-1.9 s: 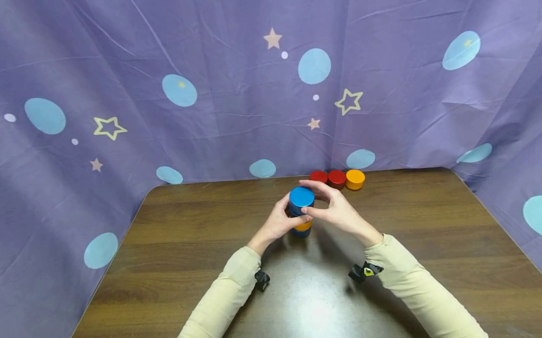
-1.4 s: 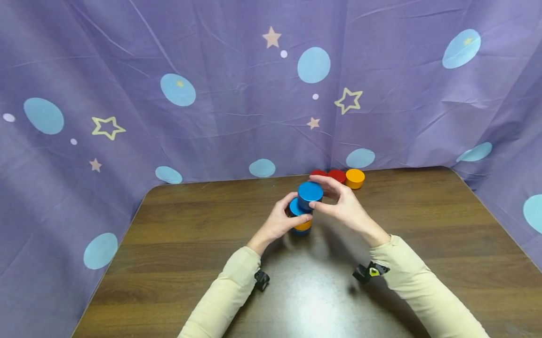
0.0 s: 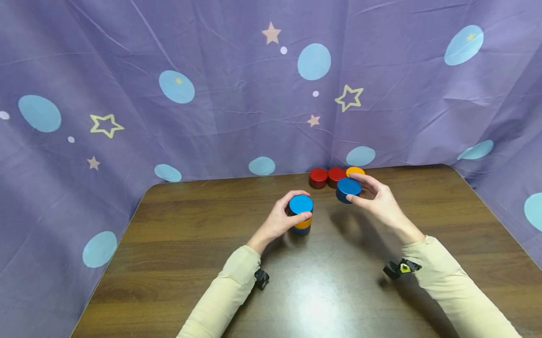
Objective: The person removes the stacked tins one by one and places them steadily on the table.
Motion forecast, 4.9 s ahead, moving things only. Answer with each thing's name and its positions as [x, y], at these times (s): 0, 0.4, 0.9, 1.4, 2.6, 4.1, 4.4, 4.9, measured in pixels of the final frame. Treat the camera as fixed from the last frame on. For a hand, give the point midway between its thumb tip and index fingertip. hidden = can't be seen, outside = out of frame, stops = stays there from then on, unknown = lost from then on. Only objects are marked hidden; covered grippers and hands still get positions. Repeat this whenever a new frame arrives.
blue round tin: [349, 190] [358, 190] [368, 187] [376, 184] [374, 177] stops
right hand: [343, 185] [352, 186] [362, 184] [370, 180] [368, 173] [378, 176] [378, 179] [364, 189]

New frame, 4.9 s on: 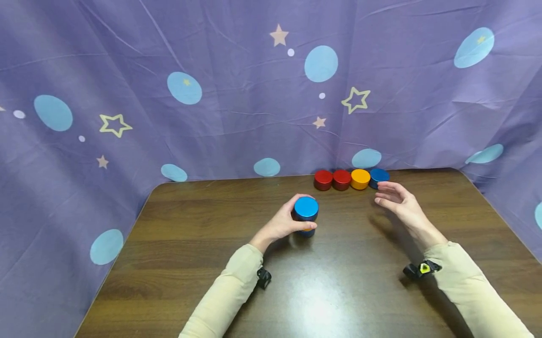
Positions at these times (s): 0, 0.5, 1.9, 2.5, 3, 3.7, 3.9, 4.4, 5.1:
blue round tin: [306, 209] [306, 209] [306, 209] [306, 210] [332, 201] [371, 199] [379, 198] [392, 193] [404, 186]
right hand: [370, 192] [363, 198] [320, 207] [299, 207] [327, 197] [365, 194] [373, 193] [385, 188] [396, 180]

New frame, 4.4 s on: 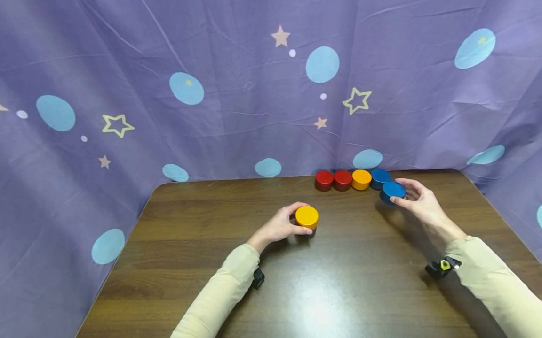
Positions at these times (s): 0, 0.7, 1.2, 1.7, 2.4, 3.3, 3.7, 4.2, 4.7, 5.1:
blue round tin: [393, 193] [405, 186] [406, 182] [402, 180] stops
right hand: [386, 188] [397, 181] [398, 176] [395, 174] [394, 174] [404, 182] [405, 186] [389, 191] [374, 200] [365, 206]

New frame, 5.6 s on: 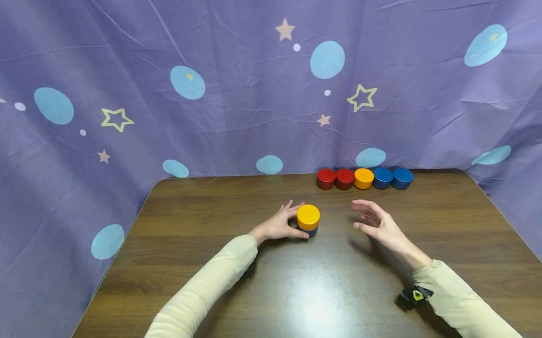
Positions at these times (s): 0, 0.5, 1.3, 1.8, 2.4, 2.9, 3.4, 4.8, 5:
orange round tin: [308, 217] [308, 217] [309, 217] [319, 215] [333, 213] [350, 211] [365, 209] [412, 194] [415, 192]
right hand: [348, 214] [327, 215] [303, 218] [312, 215] [326, 213] [344, 210] [360, 208] [404, 193] [407, 190]

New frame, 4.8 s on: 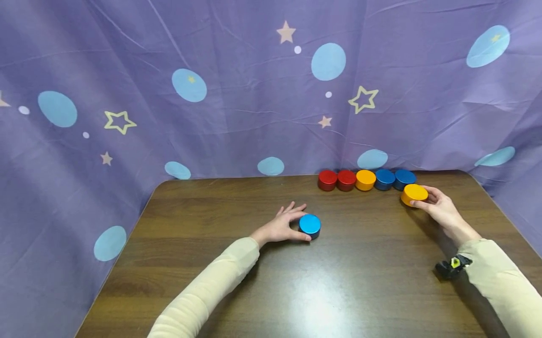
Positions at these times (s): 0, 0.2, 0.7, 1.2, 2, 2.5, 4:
orange round tin: [414, 195] [418, 193] [427, 188] [426, 184] stops
right hand: [407, 195] [410, 192] [421, 187] [422, 182] [418, 176] [418, 178] [427, 184]

